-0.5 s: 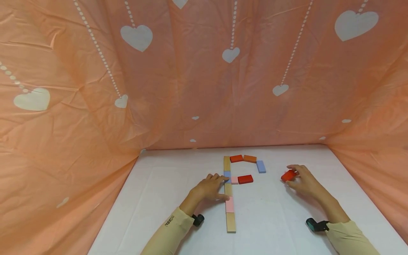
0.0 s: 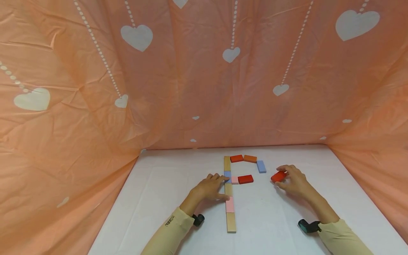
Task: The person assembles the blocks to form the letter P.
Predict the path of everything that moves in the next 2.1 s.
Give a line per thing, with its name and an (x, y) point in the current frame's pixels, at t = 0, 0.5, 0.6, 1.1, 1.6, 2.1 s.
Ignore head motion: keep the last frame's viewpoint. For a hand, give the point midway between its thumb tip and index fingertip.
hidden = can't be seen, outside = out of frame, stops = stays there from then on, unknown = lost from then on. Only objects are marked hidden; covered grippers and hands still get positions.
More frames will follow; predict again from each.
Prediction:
red rectangular block: (279, 176) (266, 178) (265, 178) (262, 178) stops
right hand: (274, 178) (262, 180) (261, 180) (258, 180) (262, 180) (263, 178)

